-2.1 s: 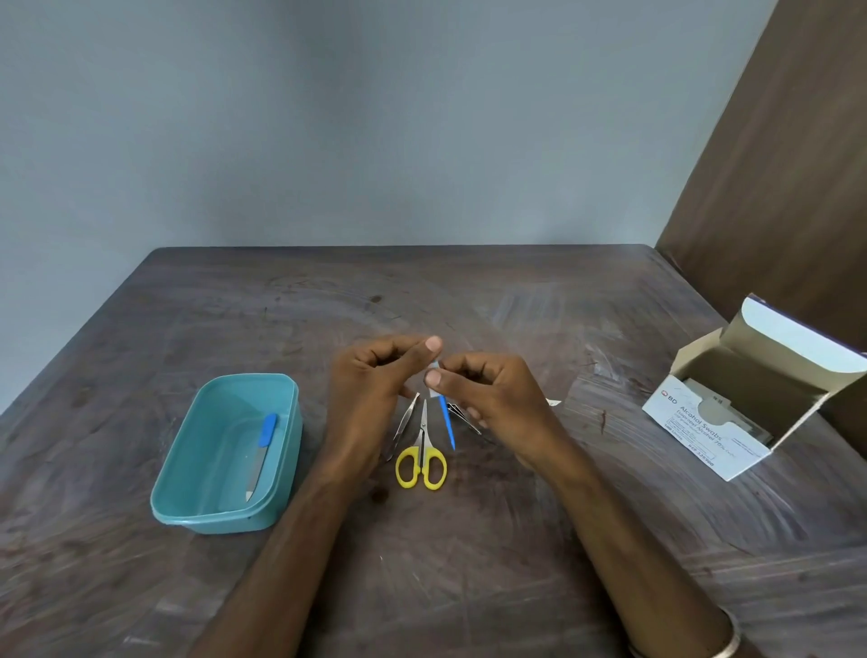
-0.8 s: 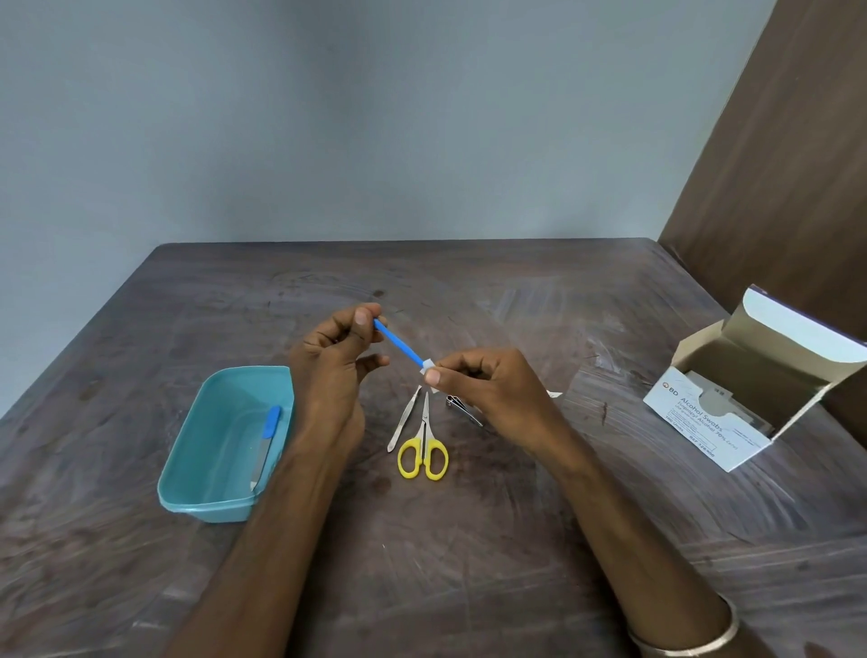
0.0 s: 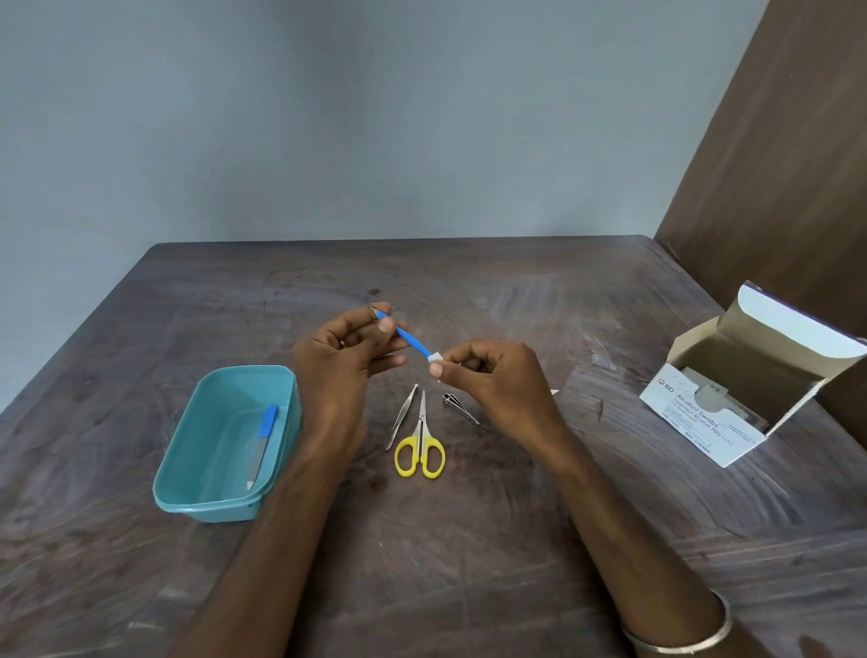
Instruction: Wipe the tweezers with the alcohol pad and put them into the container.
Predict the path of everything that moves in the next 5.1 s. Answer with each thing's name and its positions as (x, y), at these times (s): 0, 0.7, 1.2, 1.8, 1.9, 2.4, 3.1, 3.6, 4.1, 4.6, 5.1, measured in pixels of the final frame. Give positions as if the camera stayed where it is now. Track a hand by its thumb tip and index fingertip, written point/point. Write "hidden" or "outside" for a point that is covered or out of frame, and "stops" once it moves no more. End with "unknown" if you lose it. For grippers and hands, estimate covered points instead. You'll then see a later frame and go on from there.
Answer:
thin blue plastic stick: (415, 342) (413, 330) (479, 339) (458, 311) (443, 297) (307, 317) (260, 442) hidden hidden hidden hidden
white alcohol pad: (435, 360) (451, 348) (508, 308) (454, 335) (462, 331) (473, 322) (471, 323) (468, 328) (465, 335) (470, 332) (457, 346)
metal tweezers: (402, 415) (402, 415) (402, 415) (402, 415) (402, 415) (402, 415) (402, 415) (402, 415) (402, 415) (420, 389) (450, 357)
left hand: (387, 323)/(385, 309) (380, 318)/(378, 308) (457, 374)/(454, 367) (437, 353)/(449, 352) (432, 344)/(440, 340) (299, 353)/(284, 361) (246, 463)/(239, 443) (259, 438)/(243, 417) (390, 392)/(378, 401) (408, 390)/(397, 407) (438, 346)/(447, 349)
right hand: (429, 364)/(437, 369) (450, 345)/(450, 355) (503, 307)/(503, 315) (454, 339)/(454, 341) (461, 334)/(461, 334) (471, 329)/(476, 322) (474, 331)/(476, 317) (475, 333)/(476, 318) (470, 334)/(470, 323) (470, 335)/(476, 318) (457, 346)/(461, 340)

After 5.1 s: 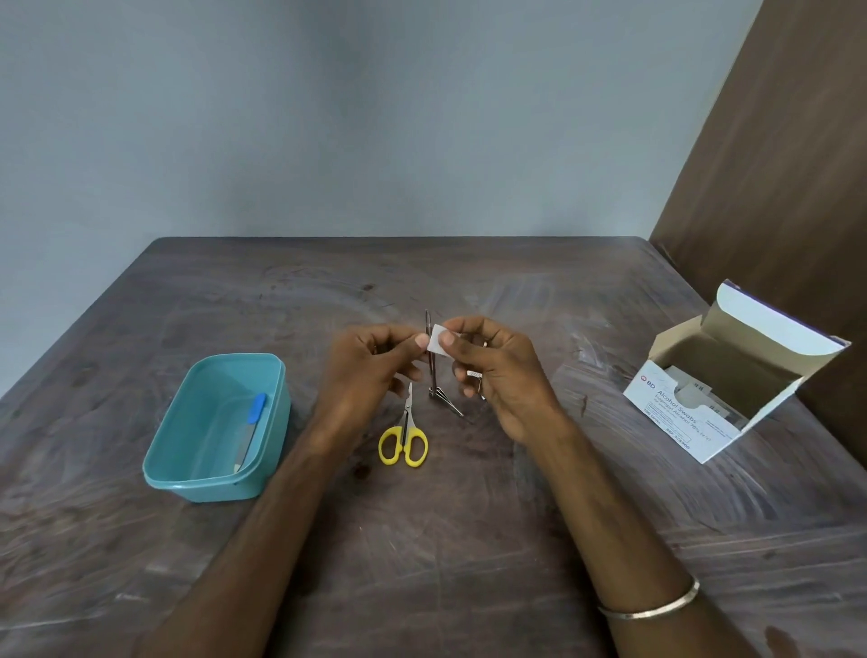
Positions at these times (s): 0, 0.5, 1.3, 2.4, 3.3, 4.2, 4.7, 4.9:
white alcohol pad: (440, 339) (430, 348) (426, 353) (427, 364) (431, 371) (424, 356) (425, 364) (429, 364)
metal tweezers: (431, 349) (432, 353) (418, 350) (412, 344) (409, 349) (426, 360) (406, 342) (404, 341)
left hand: (421, 339)/(430, 342) (419, 330)/(431, 340) (410, 327)/(415, 343) (394, 327)/(402, 323) (388, 328)/(394, 321) (407, 333)/(409, 332) (380, 318)/(382, 317) (380, 323)/(385, 316)
right hand: (440, 339)/(444, 333) (433, 337)/(434, 336) (425, 343)/(426, 355) (423, 355)/(419, 355) (425, 364)/(415, 348) (426, 337)/(422, 350) (422, 351)/(417, 345) (426, 352)/(421, 345)

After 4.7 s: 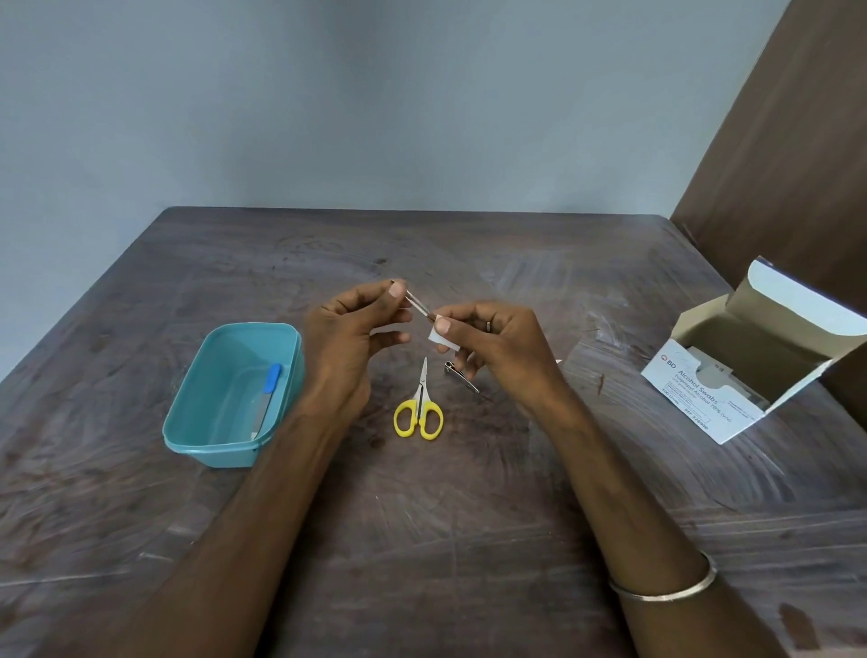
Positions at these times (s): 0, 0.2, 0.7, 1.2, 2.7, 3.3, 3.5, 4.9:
white alcohol pad: (443, 336) (448, 337) (444, 327) (443, 326) (471, 297) (499, 292) (500, 307) (456, 325)
metal tweezers: (427, 312) (424, 311) (446, 329) (446, 329) (461, 283) (479, 303) (474, 311) (457, 322)
left hand: (399, 289)/(400, 288) (398, 294)/(403, 287) (425, 311)/(437, 298) (428, 305)/(441, 301) (447, 318)/(443, 320) (451, 332)/(446, 325) (440, 326)/(435, 319) (437, 317)/(432, 318)
right hand: (440, 323)/(436, 318) (445, 324)/(440, 317) (443, 313)/(437, 329) (440, 313)/(429, 327) (481, 286)/(478, 284) (506, 288)/(498, 279) (506, 306)/(496, 302) (461, 332)/(458, 318)

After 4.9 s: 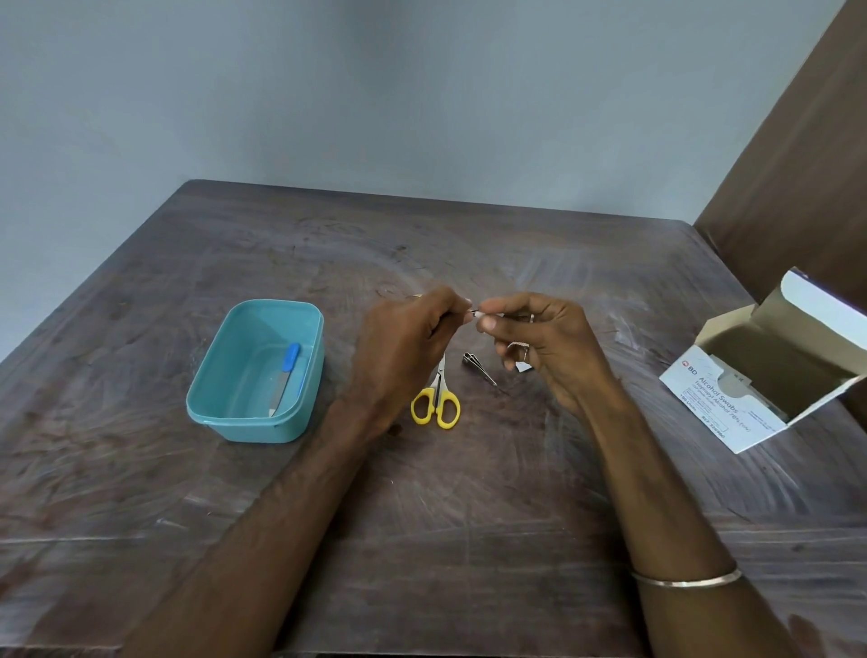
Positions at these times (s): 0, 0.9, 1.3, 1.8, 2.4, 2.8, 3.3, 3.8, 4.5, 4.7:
white alcohol pad: (481, 316) (495, 313) (506, 305) (509, 304) (495, 307) (504, 304) (485, 320) (489, 311) (515, 299) (522, 295)
metal tweezers: (482, 313) (486, 304) (487, 301) (494, 314) (497, 303) (500, 297) (505, 316) (501, 306) (485, 297) (484, 296)
left hand: (463, 307)/(458, 307) (462, 299)/(455, 292) (455, 297)/(448, 289) (460, 306)/(456, 301) (458, 305)/(451, 299) (457, 298)/(456, 299) (460, 303)/(457, 306) (456, 298)/(454, 301) (441, 290)/(439, 292) (440, 290)/(438, 292)
right hand: (485, 324)/(483, 309) (497, 313)/(500, 302) (501, 321)/(498, 296) (510, 300)/(504, 283) (494, 312)/(493, 293) (498, 306)/(492, 302) (474, 328)/(471, 327) (478, 317)/(473, 319) (502, 299)/(503, 308) (510, 295)/(518, 304)

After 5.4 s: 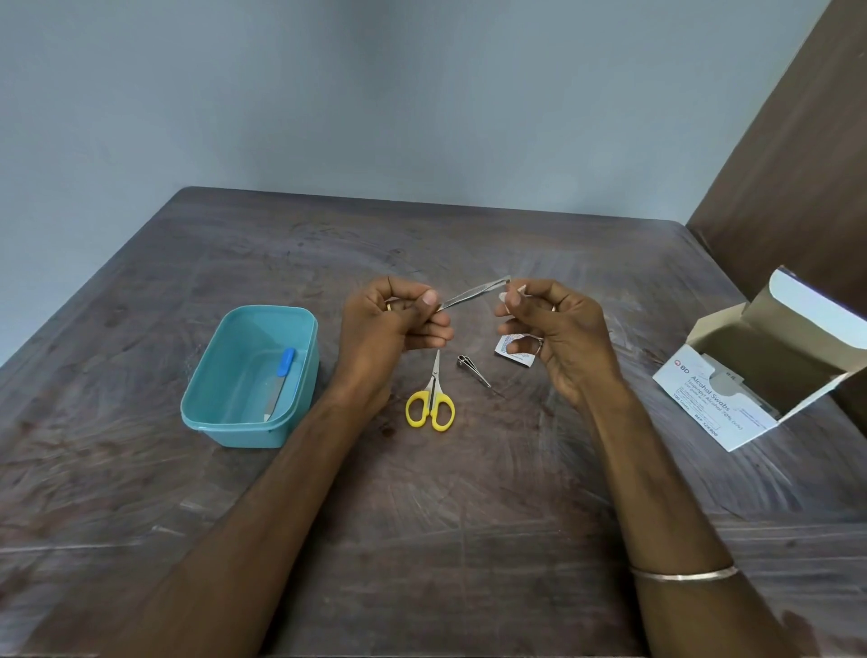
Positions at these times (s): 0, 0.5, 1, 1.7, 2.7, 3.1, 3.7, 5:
white alcohol pad: (511, 294) (512, 285) (504, 293) (503, 294) (479, 294) (478, 295) (464, 322) (470, 331)
metal tweezers: (474, 292) (474, 299) (469, 302) (469, 300) (479, 293) (486, 295) (464, 304) (463, 312)
left hand: (434, 297)/(430, 298) (435, 302)/(433, 303) (425, 293)/(423, 296) (430, 294)/(428, 298) (442, 300)/(433, 306) (450, 304)/(442, 310) (437, 295)/(438, 272) (456, 312)/(462, 300)
right hand: (508, 294)/(508, 289) (515, 283)/(507, 281) (501, 293)/(497, 290) (502, 295)/(506, 283) (484, 303)/(489, 293) (486, 295)/(480, 289) (465, 314)/(464, 304) (470, 321)/(467, 314)

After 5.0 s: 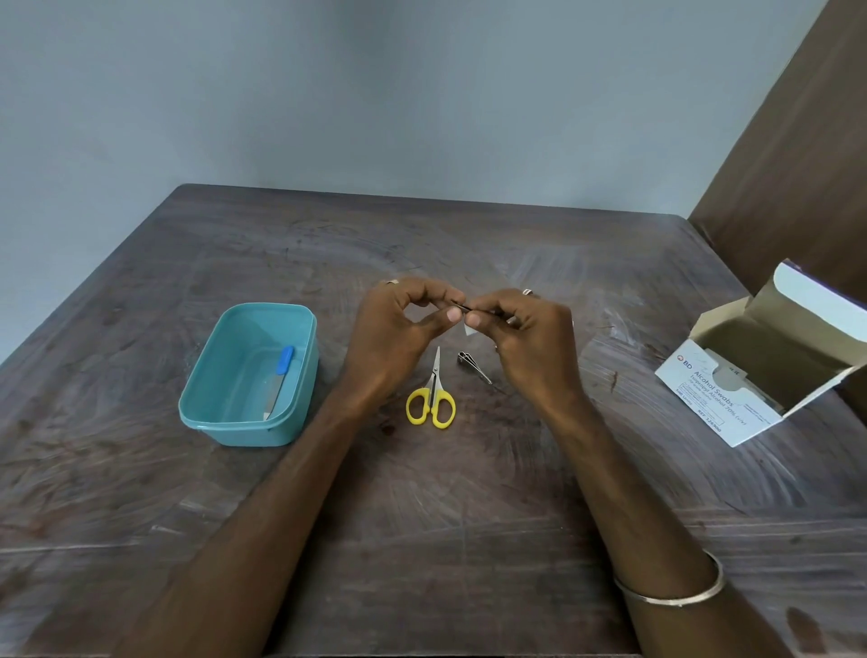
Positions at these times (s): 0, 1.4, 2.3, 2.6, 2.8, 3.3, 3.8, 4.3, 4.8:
white alcohol pad: (470, 327) (491, 296) (491, 287) (492, 288) (492, 291) (487, 288) (491, 289) stops
metal tweezers: (463, 308) (428, 305) (479, 313) (475, 309) (474, 311) (477, 314) (474, 317) (472, 312) (438, 293)
left hand: (456, 307)/(462, 295) (425, 279)/(430, 258) (475, 323)/(468, 311) (466, 318)/(469, 320) (460, 318)/(469, 323) (470, 322)/(475, 322) (465, 316)/(485, 331) (464, 314)/(474, 334) (436, 295)/(437, 298)
right hand: (470, 317)/(467, 310) (496, 292)/(499, 283) (493, 287)/(489, 291) (492, 289)/(490, 287) (491, 291)/(486, 283) (490, 287)/(486, 284) (493, 290)/(485, 285) (490, 294)/(485, 293) (497, 297)/(494, 284)

